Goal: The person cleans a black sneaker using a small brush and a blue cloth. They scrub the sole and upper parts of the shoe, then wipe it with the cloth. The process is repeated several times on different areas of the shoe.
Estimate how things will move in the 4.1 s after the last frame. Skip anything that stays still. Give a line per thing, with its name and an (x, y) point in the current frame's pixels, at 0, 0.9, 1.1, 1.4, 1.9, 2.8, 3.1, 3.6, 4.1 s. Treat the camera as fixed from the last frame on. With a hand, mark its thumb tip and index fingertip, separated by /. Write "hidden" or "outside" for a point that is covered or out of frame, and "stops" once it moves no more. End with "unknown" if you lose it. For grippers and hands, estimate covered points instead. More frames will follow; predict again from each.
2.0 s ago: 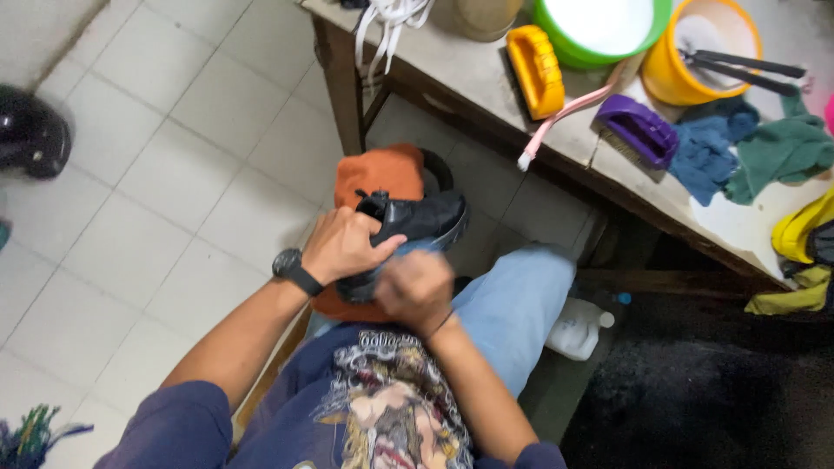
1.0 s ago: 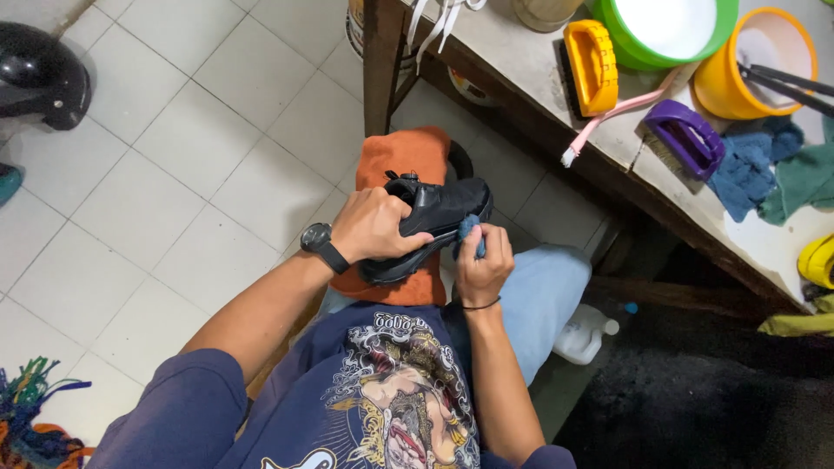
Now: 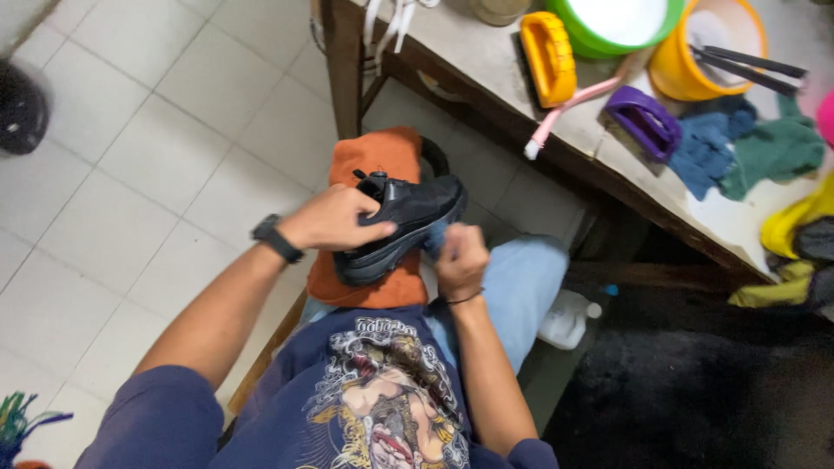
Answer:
black sneaker: (401, 221) (476, 186) (453, 182) (376, 225) (374, 213) (367, 239) stops
blue cloth: (439, 236) (699, 187) stops
small black brush: (745, 73) (725, 65) (722, 64) (761, 67) (765, 87) (450, 215) (424, 235) (420, 248) (418, 247)
left hand: (389, 226)/(354, 232) (469, 221)/(436, 195) (469, 189)/(445, 164) (434, 156)/(387, 155) (426, 159)/(388, 165) (427, 185)/(395, 193) (433, 189)/(400, 194) (429, 195)/(400, 198) (426, 191)/(396, 195)
right hand: (452, 233)/(446, 234) (727, 57)/(741, 55) (722, 65)/(733, 70) (782, 87)/(783, 77) (775, 116)/(767, 108) (446, 199)/(453, 218) (415, 223)/(427, 237) (410, 233)/(421, 250) (421, 233)/(436, 245)

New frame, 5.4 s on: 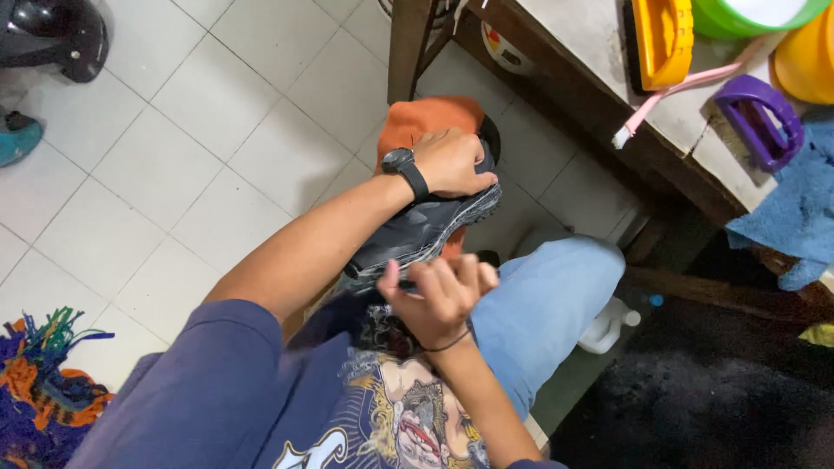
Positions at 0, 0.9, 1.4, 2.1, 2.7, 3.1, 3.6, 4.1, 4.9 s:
small black brush: (401, 284) (471, 236) (470, 231) (501, 208) (522, 185) (522, 186) (526, 186) (524, 201) (516, 209)
left hand: (492, 179)/(463, 179) (482, 170)/(445, 169) (480, 163)/(441, 161) (485, 168)/(446, 166) (490, 169)/(455, 169) (490, 171)/(456, 169) (490, 172)/(456, 170) (490, 168)/(455, 167) (486, 168)/(450, 165)
right hand: (398, 264)/(411, 282) (480, 219)/(481, 238) (488, 219)/(486, 235) (502, 192)/(505, 212) (528, 172)/(536, 187) (520, 174)/(528, 185) (529, 177)/(535, 191) (528, 188)/(532, 204) (523, 194)/(526, 214)

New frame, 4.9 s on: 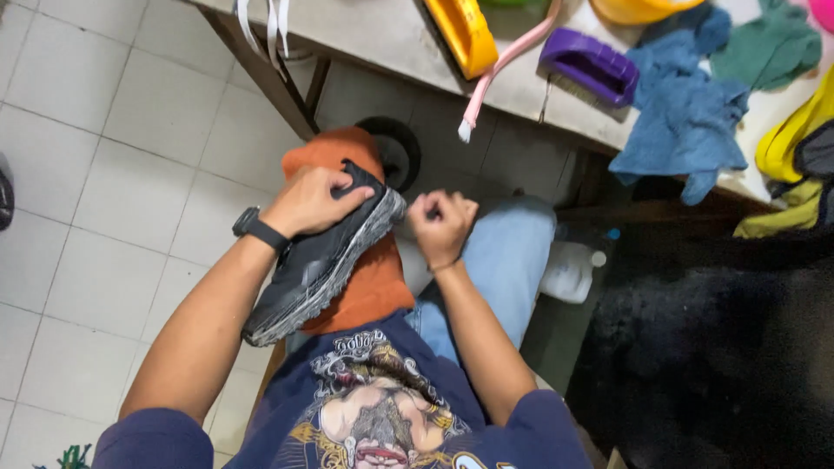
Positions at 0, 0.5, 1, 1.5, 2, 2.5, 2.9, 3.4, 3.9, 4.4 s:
small black brush: (420, 215) (421, 213) (422, 210) (427, 203) (422, 192) (415, 185) (413, 201) (367, 266) (373, 270) (342, 302)
left hand: (368, 192)/(333, 202) (364, 193)/(334, 207) (364, 192)/(331, 205) (364, 192)/(329, 205) (368, 197)/(334, 209) (370, 197)/(336, 208) (372, 198)/(341, 211) (374, 198)/(344, 212) (371, 198)/(347, 213) (374, 203)/(358, 214)
right hand: (421, 197)/(430, 216) (425, 195)/(431, 212) (429, 193)/(435, 210) (430, 187)/(437, 200) (424, 178)/(432, 189) (414, 177)/(426, 186) (407, 188)/(412, 197) (357, 251)/(370, 261) (371, 250)/(377, 264) (346, 281)/(351, 300)

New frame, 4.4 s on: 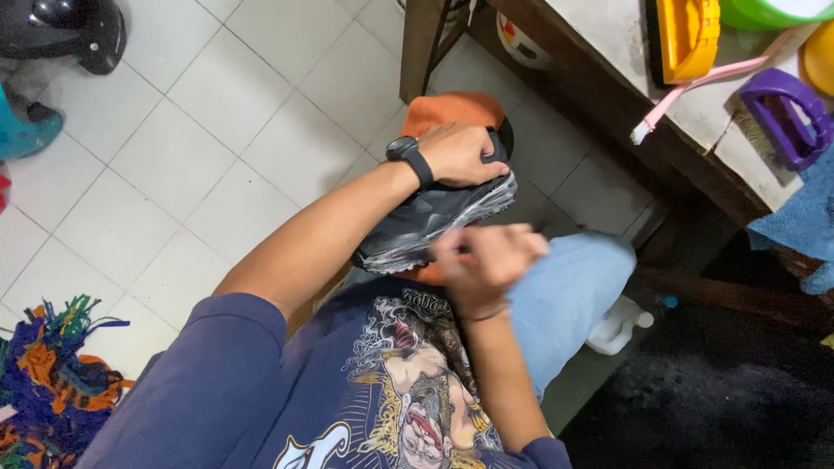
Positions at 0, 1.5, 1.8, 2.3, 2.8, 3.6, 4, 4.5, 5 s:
black sneaker: (437, 211) (431, 207) (430, 208) (433, 205) (437, 207) (436, 206) (433, 205) (427, 199) (521, 216)
small black brush: (450, 249) (492, 226) (526, 209) (537, 198) (536, 197) (527, 183) (523, 190) (632, 182) outside
left hand: (501, 172)/(477, 177) (497, 158)/(463, 163) (496, 159)/(462, 162) (497, 158)/(461, 159) (501, 163)/(466, 164) (499, 168)/(464, 165) (498, 165)/(464, 165) (491, 144)/(455, 147) (587, 152)/(539, 165)
right hand: (461, 231)/(460, 250) (503, 210)/(507, 225) (541, 193)/(539, 209) (543, 184)/(546, 197) (540, 180)/(540, 197) (531, 176)/(536, 189) (518, 177)/(523, 187) (651, 194)/(643, 195) outside

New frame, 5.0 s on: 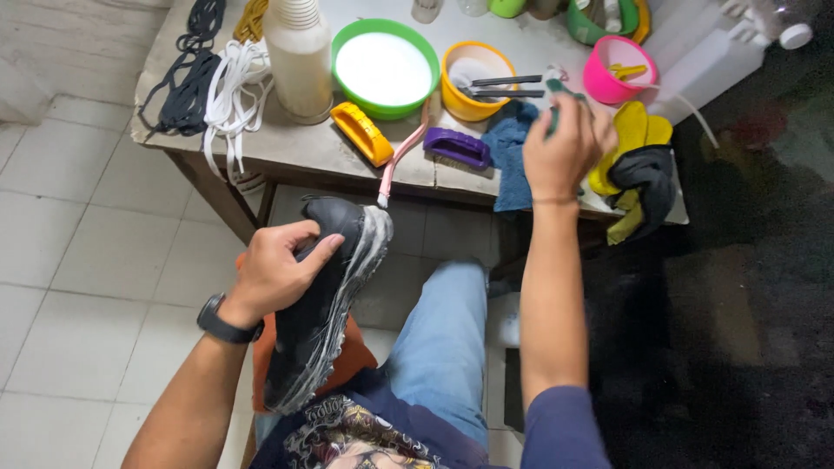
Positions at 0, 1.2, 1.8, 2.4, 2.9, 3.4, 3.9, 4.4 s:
black sneaker: (323, 300) (313, 266) (288, 257) (252, 231) (223, 240) (185, 230) (292, 198) (312, 229)
blue cloth: (516, 176) (353, 215) (322, 224) (307, 259) (317, 276) (345, 276) (537, 154) (512, 154)
left hand: (335, 237)/(313, 262) (353, 285)/(329, 308) (293, 261)/(292, 291) (234, 239)/(239, 254) (177, 237)/(179, 233) (114, 228)/(131, 235) (291, 215)/(279, 177) (294, 230)/(281, 200)
right hand: (547, 114)/(552, 101) (374, 227)/(368, 179) (334, 246)/(345, 194) (311, 293)/(302, 259) (322, 300)/(320, 272) (347, 310)/(343, 302) (548, 145)/(551, 138) (501, 86)/(506, 78)

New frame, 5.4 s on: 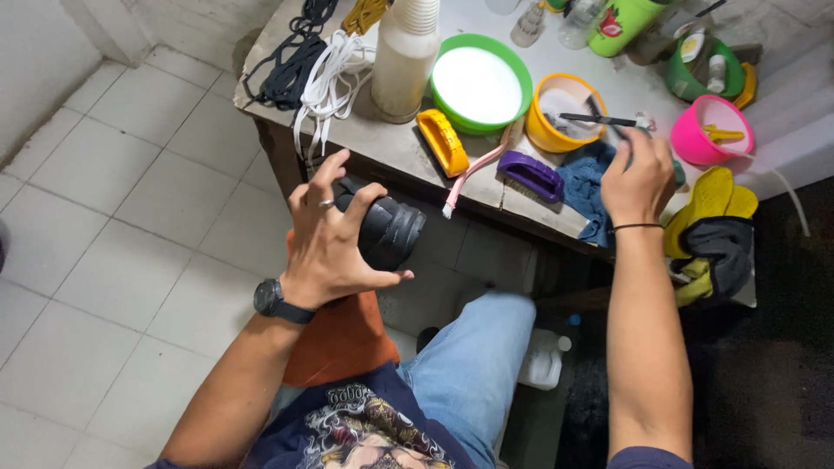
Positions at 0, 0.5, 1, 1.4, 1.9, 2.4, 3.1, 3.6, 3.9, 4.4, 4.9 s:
black sneaker: (371, 232) (383, 259) (378, 276) (377, 277) (375, 273) (374, 279) (372, 295) (370, 295) (381, 285) (396, 267) (396, 259)
small black brush: (610, 121) (485, 264) (445, 292) (475, 266) (470, 262) (464, 266) (451, 278) (451, 289) (469, 280) (480, 278) (473, 281)
left hand: (402, 273)/(383, 190) (403, 295)/(417, 229) (407, 308)/(422, 250) (406, 317)/(422, 255) (404, 317)/(420, 256) (404, 325)/(420, 265) (397, 346)/(405, 293) (400, 348)/(408, 293) (419, 329)/(423, 271) (430, 300)/(428, 239) (432, 288)/(428, 227)
right hand: (624, 145)/(622, 132) (487, 256)/(491, 260) (435, 274)/(454, 294) (473, 247)/(486, 267) (470, 246)/(484, 266) (459, 251)/(476, 270) (436, 262)/(454, 280) (434, 273)/(447, 291) (464, 264)/(477, 282) (478, 258)/(484, 282) (469, 259)/(475, 286)

